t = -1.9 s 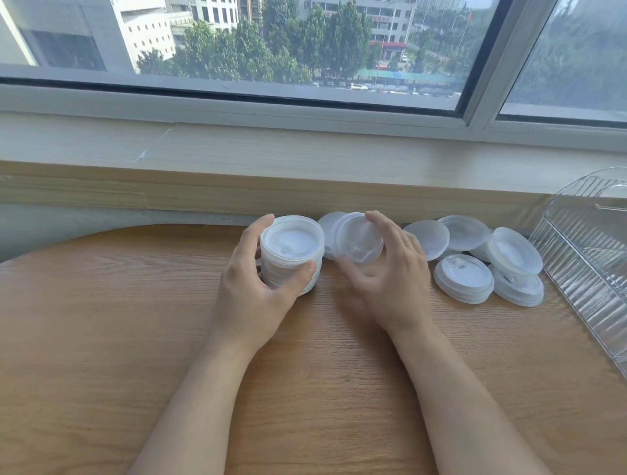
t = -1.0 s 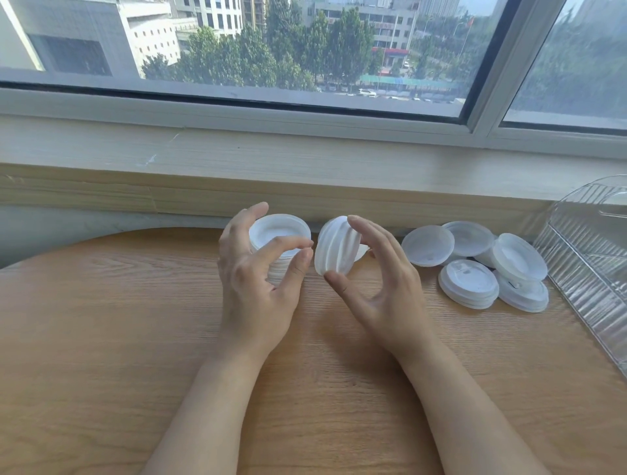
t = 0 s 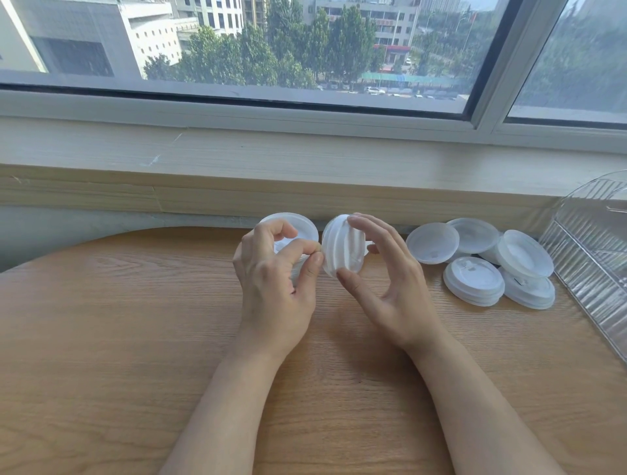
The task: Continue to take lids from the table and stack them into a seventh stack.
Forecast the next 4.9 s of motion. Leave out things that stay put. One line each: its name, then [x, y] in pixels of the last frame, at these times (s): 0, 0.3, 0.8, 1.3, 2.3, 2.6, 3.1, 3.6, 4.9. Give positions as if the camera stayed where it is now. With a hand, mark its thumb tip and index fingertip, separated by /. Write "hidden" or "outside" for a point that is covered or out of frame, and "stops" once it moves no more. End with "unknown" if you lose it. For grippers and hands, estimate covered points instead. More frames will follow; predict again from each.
stack of white plastic lids: [290, 248] [290, 248] [285, 251] [314, 260] [328, 263] [327, 262] [344, 275] [350, 269] [295, 251]
white plastic cup lid: [348, 244] [362, 238] [367, 242] [376, 230] [330, 244] [328, 242] hidden hidden hidden
white plastic cup lid: [332, 244] [333, 242] [357, 282] [357, 282] [381, 287] [386, 275] [376, 238] [362, 245] [292, 230]
left hand: [316, 250]/[320, 255] [316, 250]/[317, 254] [317, 265]/[266, 212] [337, 283]/[297, 220] [347, 262]/[312, 214] [345, 260]/[308, 215] [371, 282]/[342, 222] [366, 272]/[332, 214] [322, 257]/[274, 209]
right hand: [339, 267]/[350, 223] [357, 260]/[375, 210] [354, 259]/[374, 206] [358, 249]/[399, 213] [365, 305]/[370, 284] [389, 291]/[385, 289] [391, 267]/[383, 259] [384, 258]/[379, 235] [343, 247]/[355, 212]

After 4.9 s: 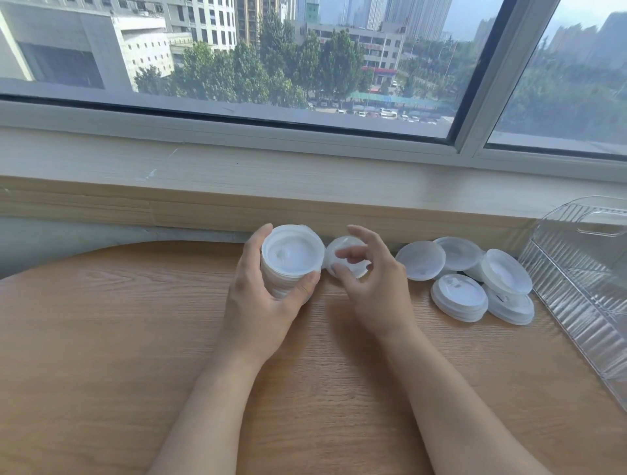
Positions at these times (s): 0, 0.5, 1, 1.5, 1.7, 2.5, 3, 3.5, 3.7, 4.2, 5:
stack of white plastic lids: [291, 267] [278, 264] [257, 261] [290, 277] [290, 273] [293, 269] [295, 266] [295, 267] [296, 266] [293, 270] [294, 263]
white plastic cup lid: [293, 250] [278, 246] [257, 242] hidden hidden hidden hidden hidden hidden hidden hidden
white plastic cup lid: [345, 255] [345, 255] [283, 237] [261, 232] [262, 243] [284, 244] [288, 245] [294, 241] [292, 241] hidden hidden
white plastic cup lid: hidden [334, 252] hidden hidden hidden [347, 255] [348, 257] [351, 229] [338, 209] [296, 241] [297, 240]
left hand: [317, 274]/[270, 226] [304, 269]/[256, 224] [285, 263]/[233, 220] [323, 284]/[283, 228] [326, 290]/[277, 221] [319, 271]/[275, 224] [321, 271]/[275, 223] [321, 269]/[274, 220] [323, 270]/[270, 219] [314, 266]/[266, 214] [306, 259]/[270, 215]
right hand: [336, 264]/[348, 230] [314, 254]/[318, 223] [312, 244]/[308, 247] [317, 255]/[311, 252] [315, 267]/[308, 263] [346, 276]/[352, 257] [343, 267]/[363, 242] [365, 241]/[361, 237] [352, 235]/[344, 225] [334, 239]/[328, 216] [364, 266]/[360, 247]

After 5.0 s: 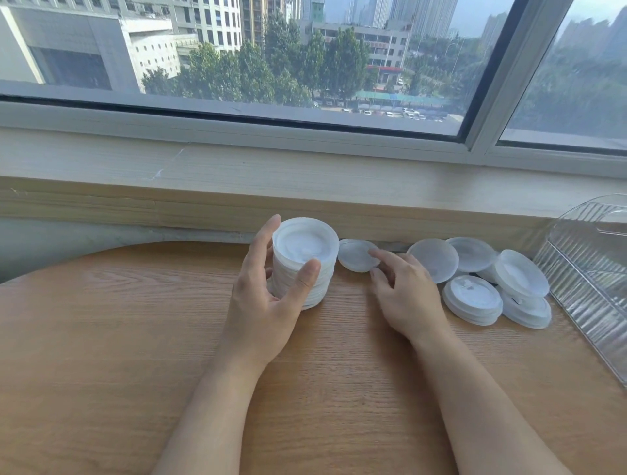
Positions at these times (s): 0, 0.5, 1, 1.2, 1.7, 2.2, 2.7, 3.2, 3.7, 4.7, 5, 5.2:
stack of white plastic lids: [303, 265] [305, 265] [304, 266] [306, 266] [342, 281] [388, 299] stops
white plastic cup lid: [359, 255] [366, 224] [309, 234] [310, 236] [346, 257] [392, 274] stops
white plastic cup lid: [473, 296] [473, 296] [473, 296] [473, 296] [473, 296] [473, 299] [444, 303] [431, 298] [432, 294] [430, 304] [459, 260] [429, 248]
left hand: [315, 262]/[277, 216] [316, 259]/[276, 213] [316, 260]/[276, 212] [305, 252]/[284, 212] [367, 285]/[332, 231] [415, 307]/[375, 248] [417, 315]/[378, 247] [415, 313]/[377, 248] [414, 315]/[376, 246] [411, 313]/[376, 247] [415, 313]/[373, 242] [416, 315]/[367, 234]
right hand: [373, 268]/[369, 248] [383, 239]/[375, 234] [343, 241]/[335, 219] [341, 240]/[338, 216] [384, 268]/[376, 245] [461, 323]/[474, 292] [438, 310]/[478, 280] [438, 305]/[457, 278] [450, 300]/[462, 282] [439, 312]/[438, 298] [477, 281]/[477, 271] [446, 277]/[440, 267]

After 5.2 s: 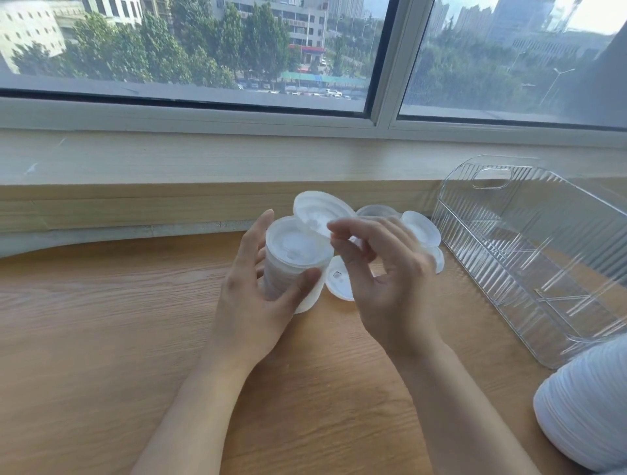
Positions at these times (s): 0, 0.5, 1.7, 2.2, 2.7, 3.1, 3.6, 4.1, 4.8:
stack of white plastic lids: [296, 265] [295, 262] [295, 263] [294, 265] [292, 262] [290, 257] [280, 254] [275, 254] [274, 253]
white plastic cup lid: [324, 214] [300, 233] [298, 237] hidden hidden hidden hidden hidden hidden
white plastic cup lid: [342, 279] [342, 279] [345, 272] [307, 222] [294, 234] [290, 229] [278, 226] hidden hidden
white plastic cup lid: [342, 229] [342, 229] [342, 229] [342, 229] [342, 229] [342, 229] [342, 222] [276, 217] [277, 225]
left hand: [319, 276]/[271, 209] [308, 264]/[272, 205] [304, 260]/[273, 209] [308, 261]/[272, 207] [289, 250]/[272, 210] [300, 258]/[265, 208] [290, 253]/[252, 204] [286, 248]/[246, 201] [273, 242]/[251, 198]
right hand: [343, 238]/[336, 229] [325, 240]/[324, 210] [351, 290]/[350, 288] [331, 246]/[325, 242] [315, 234]/[318, 211] [352, 243]/[348, 223] [356, 234]/[351, 230] [310, 233]/[301, 231] [299, 234]/[299, 207]

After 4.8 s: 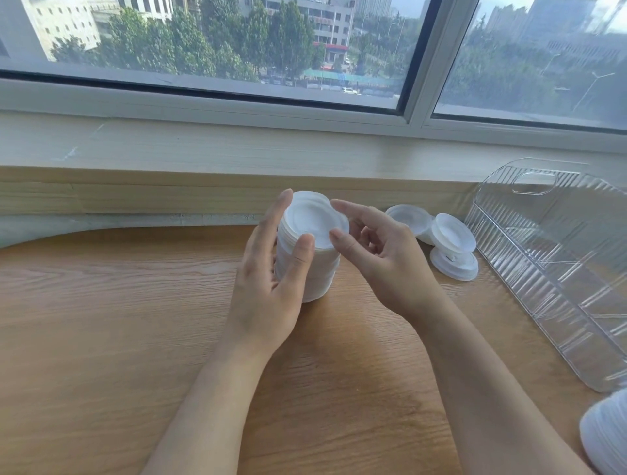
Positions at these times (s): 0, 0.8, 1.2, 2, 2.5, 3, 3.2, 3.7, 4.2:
stack of white plastic lids: [309, 249] [317, 250] [316, 249] [315, 246] [321, 249] [371, 237] stops
white plastic cup lid: [409, 219] [407, 220] [383, 183] [322, 213] [329, 220] [388, 210] [393, 211] [390, 209] hidden
white plastic cup lid: [454, 233] [454, 233] [454, 233] [454, 233] [454, 233] [457, 231] [464, 229] [433, 176] [391, 200]
left hand: [310, 237]/[289, 190] [328, 248]/[293, 194] [329, 249]/[290, 192] [324, 237]/[286, 179] [330, 247]/[307, 200] [379, 233]/[353, 182] [384, 233]/[361, 182] [386, 231]/[361, 179] [387, 226]/[356, 175]
right hand: [334, 230]/[335, 202] [418, 244]/[417, 227] [405, 204]/[397, 199] [341, 217]/[338, 189] [343, 224]/[340, 197] [448, 250]/[454, 242] [456, 247]/[456, 244] [442, 203]/[441, 196] [407, 222]/[403, 197]

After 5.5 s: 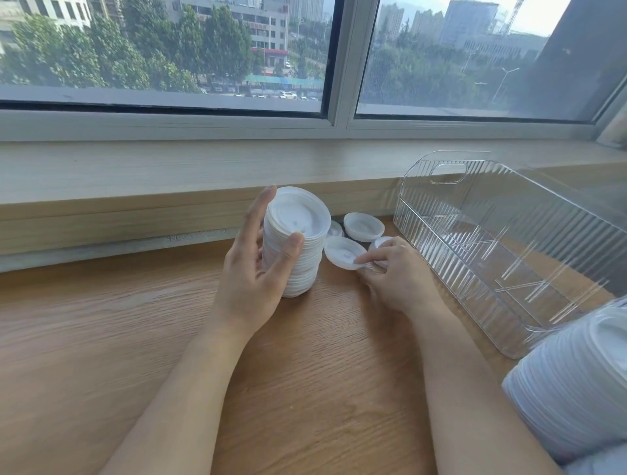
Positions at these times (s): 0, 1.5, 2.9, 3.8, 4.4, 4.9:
stack of white plastic lids: [293, 244] [296, 241] [296, 240] [296, 240] [295, 242] [267, 233]
white plastic cup lid: [346, 253] [303, 209] [302, 208] hidden hidden hidden
white plastic cup lid: [381, 246] [387, 252] [363, 250] [305, 202] [301, 208] [270, 200]
left hand: [300, 234]/[276, 187] [300, 224]/[282, 183] [298, 224]/[280, 182] [299, 226]/[275, 179] [301, 230]/[278, 185] [269, 219]/[244, 178]
right hand: [358, 266]/[355, 259] [381, 239]/[388, 221] [368, 234]/[364, 226] [324, 202]/[326, 176] [323, 208]/[323, 188] [365, 239]/[364, 228]

